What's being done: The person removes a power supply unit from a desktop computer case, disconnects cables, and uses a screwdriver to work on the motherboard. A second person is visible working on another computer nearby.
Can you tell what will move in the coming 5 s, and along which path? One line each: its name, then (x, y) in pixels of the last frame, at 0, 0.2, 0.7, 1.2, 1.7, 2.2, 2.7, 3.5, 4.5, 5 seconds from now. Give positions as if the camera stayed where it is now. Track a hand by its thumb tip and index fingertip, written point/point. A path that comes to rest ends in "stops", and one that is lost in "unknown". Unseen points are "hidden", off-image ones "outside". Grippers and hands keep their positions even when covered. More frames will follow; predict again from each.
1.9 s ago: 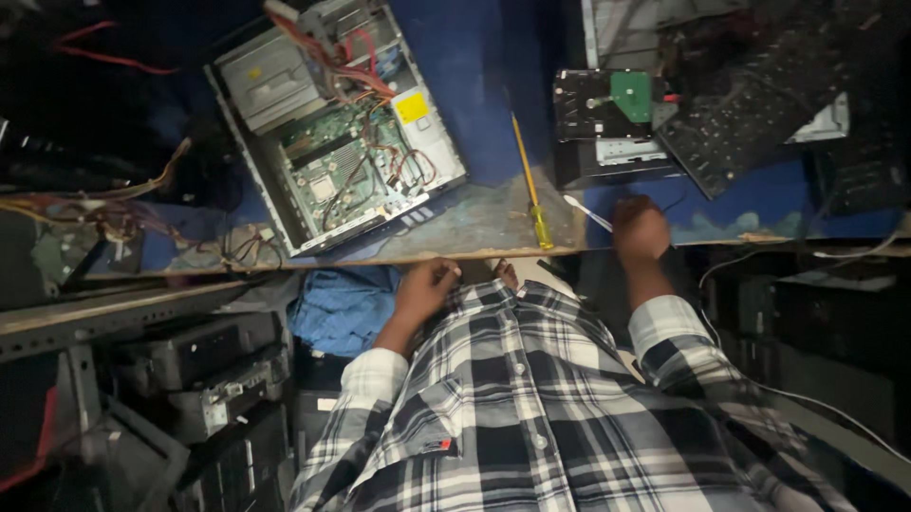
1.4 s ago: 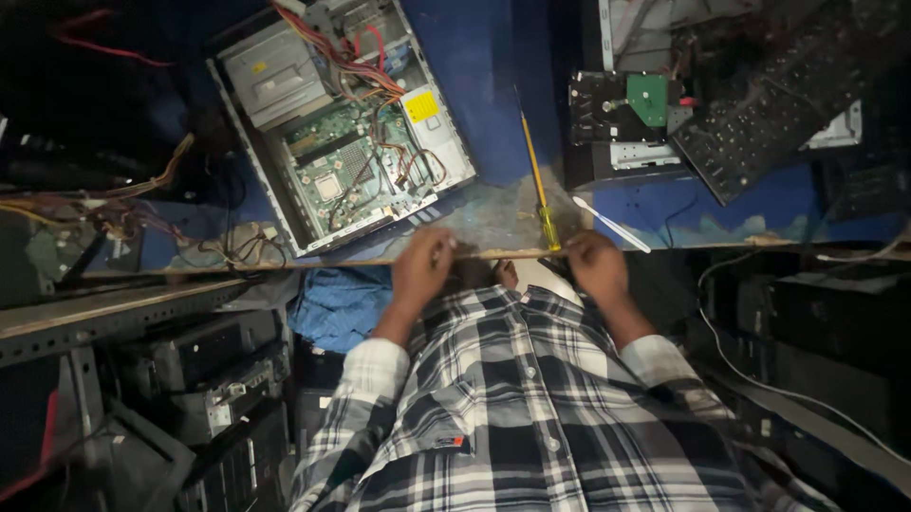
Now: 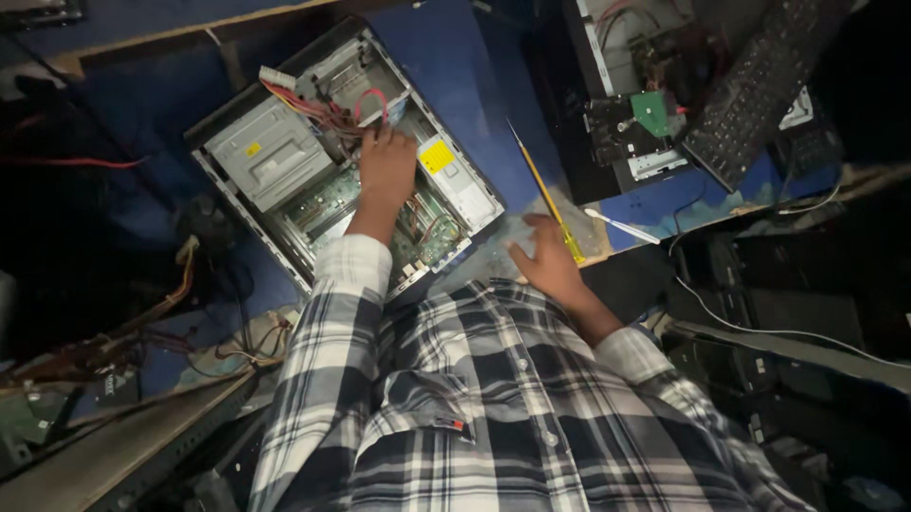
open desktop computer case: (346, 171) (346, 171) (335, 170) (337, 179) (337, 178) (346, 177) (338, 190) stops
grey power supply unit with cables: (455, 181) (455, 181) (446, 186) (441, 186) (443, 185) (442, 186) (431, 193) (433, 221) (389, 282) (399, 283)
left hand: (406, 153)/(410, 137) (404, 161)/(406, 161) (392, 163)/(405, 151) (391, 156)/(399, 155) (388, 161)/(394, 152) (378, 173)/(388, 163) (387, 186)/(393, 177) (388, 222)/(310, 190) (357, 295)/(361, 297) (363, 290)/(362, 296)
right hand: (511, 247)/(528, 219) (483, 225)/(504, 193) (486, 209)/(493, 192) (487, 211)/(489, 199) (490, 211)/(493, 201) (490, 210)/(497, 199) (435, 222)/(452, 175) (443, 242)/(459, 181) (430, 288)/(426, 221) (437, 290)/(434, 227)

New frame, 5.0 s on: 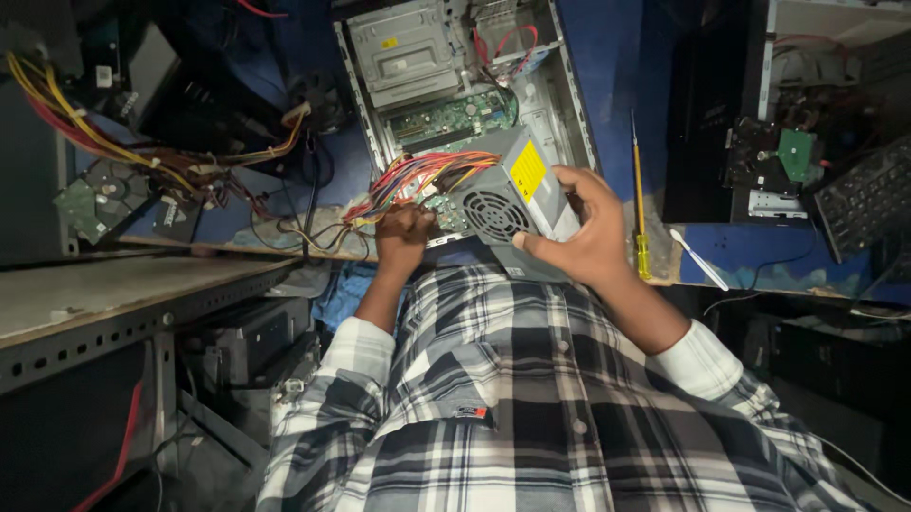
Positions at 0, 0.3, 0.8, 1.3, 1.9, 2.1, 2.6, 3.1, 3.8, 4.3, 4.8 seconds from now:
grey power supply unit with cables: (515, 203) (520, 205) (532, 194) (526, 187) (541, 193) (563, 190) (623, 194) (637, 188) (610, 199) (615, 205) (628, 195)
left hand: (430, 217)/(426, 223) (433, 213)/(427, 225) (438, 221)/(428, 217) (446, 230)/(425, 217) (445, 225)/(432, 221) (440, 201)/(424, 188) (463, 205)/(447, 183) (567, 235)/(571, 194) (590, 247)/(564, 205) (594, 263)/(583, 223) (510, 231)/(515, 227)
right hand: (520, 238)/(544, 174) (522, 241)/(547, 175) (530, 232)/(569, 170) (526, 225)/(564, 167) (540, 228)/(585, 173) (561, 223)/(601, 173) (654, 203)/(626, 170) (673, 201)/(655, 160) (674, 188)/(620, 172) (668, 175)/(607, 175) (636, 205)/(655, 170)

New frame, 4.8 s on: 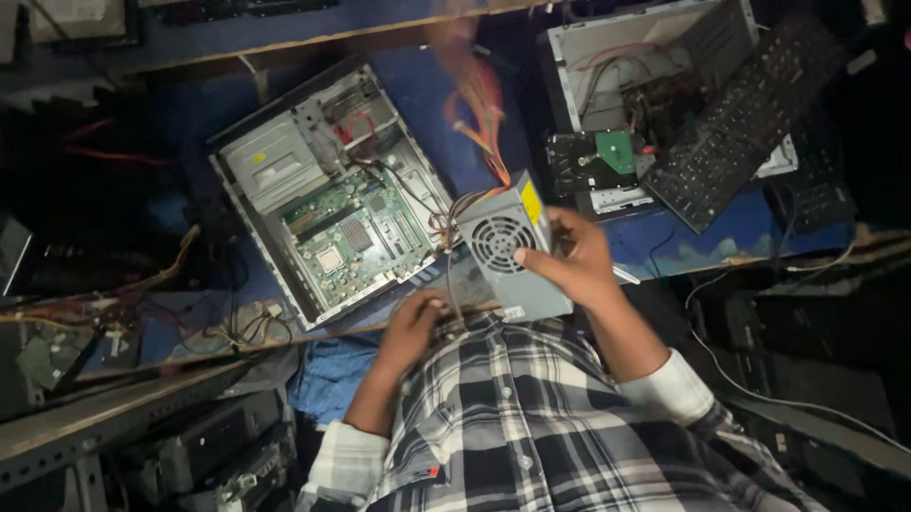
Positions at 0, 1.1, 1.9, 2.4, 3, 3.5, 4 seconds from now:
grey power supply unit with cables: (515, 249) (761, 120) outside outside outside (825, 142) (826, 143)
left hand: (437, 302)/(442, 296) (381, 304)/(369, 294) (428, 225)/(418, 202) (424, 239)/(418, 225) (434, 250)/(430, 237) (409, 283)/(402, 273) (412, 279)/(407, 270)
right hand: (523, 257)/(531, 220) (783, 119)/(852, 47) (850, 206)/(894, 168) outside outside (789, 138)/(832, 147) (782, 140)/(853, 140)

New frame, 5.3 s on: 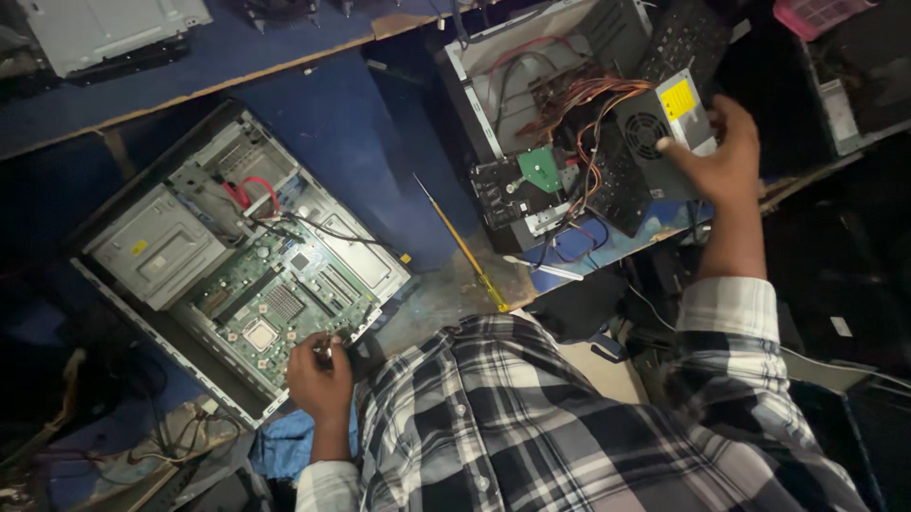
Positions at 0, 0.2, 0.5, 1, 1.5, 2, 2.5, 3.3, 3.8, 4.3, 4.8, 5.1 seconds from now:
open desktop computer case: (242, 263) (242, 263) (242, 263) (242, 263) (266, 248) (273, 242) (279, 249) (320, 248) (335, 243) (329, 255) (317, 258) (318, 261)
grey power supply unit with cables: (666, 137) (507, 170) stops
long yellow screwdriver: (465, 250) (465, 250) (465, 250) (465, 250) (465, 250) (465, 250) (465, 250) (465, 250) (465, 250) (465, 250) (465, 250) (462, 213)
left hand: (335, 338)/(325, 336) (335, 338)/(325, 337) (332, 336)/(321, 332) (309, 336)/(298, 329) (324, 360)/(307, 345) (335, 372)/(307, 351) (371, 388)/(343, 336) (373, 365)/(371, 328) (211, 300)/(177, 291) (231, 346)/(194, 351) (272, 383)/(234, 396) (276, 381)/(242, 396)
right hand: (666, 146)/(718, 101) (739, 130)/(764, 124) (734, 225)/(721, 228) (498, 329)/(497, 325) (460, 319)/(466, 312) (390, 327)/(375, 287) (366, 334)/(384, 351) (407, 319)/(420, 345) (419, 314)/(441, 322) (431, 297)/(452, 305) (437, 247)/(454, 254) (478, 259)/(506, 241)

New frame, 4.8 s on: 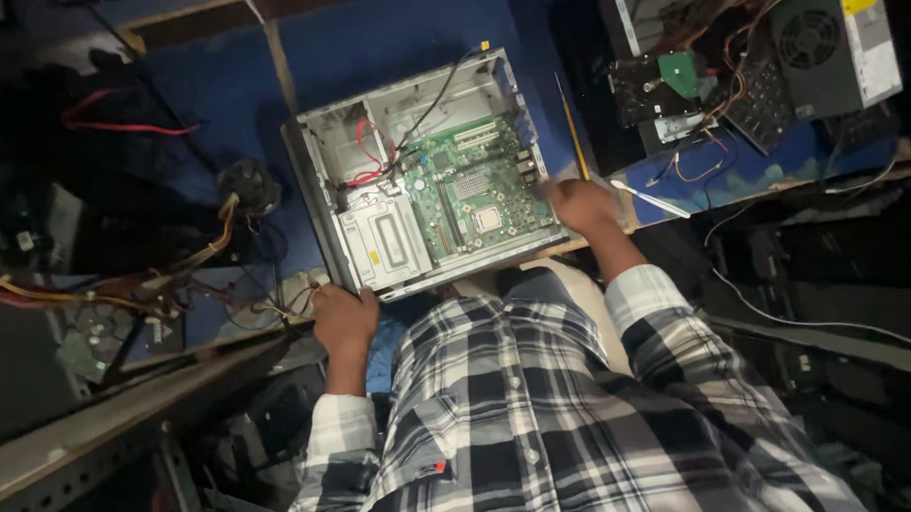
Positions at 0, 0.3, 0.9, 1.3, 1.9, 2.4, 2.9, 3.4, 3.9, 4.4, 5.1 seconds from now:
open desktop computer case: (424, 174) (425, 176) (420, 178) (403, 188) (415, 210) stops
long yellow screwdriver: (575, 145) (585, 151) (599, 151) (653, 175) (597, 261) (590, 256) (588, 258) (585, 260) (584, 269) (582, 286) hidden
left hand: (367, 288)/(331, 292) (371, 287)/(339, 294) (369, 286)/(332, 293) (352, 293)/(312, 297) (510, 267)/(514, 236) (551, 257)/(557, 246) (547, 255)/(555, 245) (546, 255)/(552, 245) (544, 258)/(548, 249) (540, 268)/(551, 260) (549, 281)/(549, 262)
right hand: (549, 184)/(561, 196) (585, 205)/(619, 192) (624, 191)/(641, 183) (674, 165)/(705, 147) (606, 258)/(611, 228) (572, 257)/(582, 225) (570, 256)/(577, 228) (568, 258)/(577, 231) (569, 269)/(571, 246) (578, 274)/(576, 288) (559, 275)/(581, 279)

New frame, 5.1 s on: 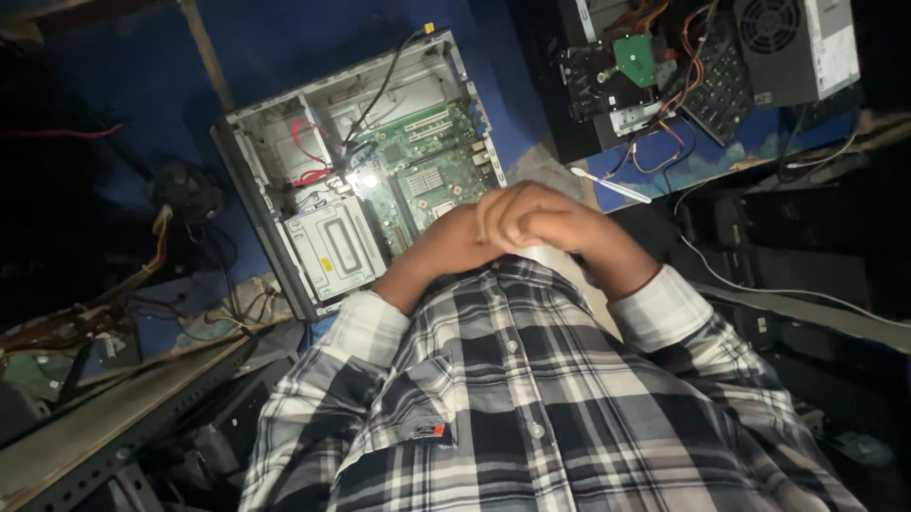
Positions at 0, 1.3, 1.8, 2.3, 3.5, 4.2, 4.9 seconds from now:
left hand: (511, 248)/(512, 229) (515, 240)/(533, 214) (515, 230)/(515, 214) (511, 232)/(513, 222) (507, 242)/(510, 228) (501, 242)/(514, 226) (510, 242)/(511, 224)
right hand: (516, 234)/(539, 238) (512, 242)/(530, 192) (528, 235)/(526, 209) (515, 244)/(526, 211) (515, 266)/(515, 241) (529, 249)/(522, 217) (518, 254)/(517, 230)

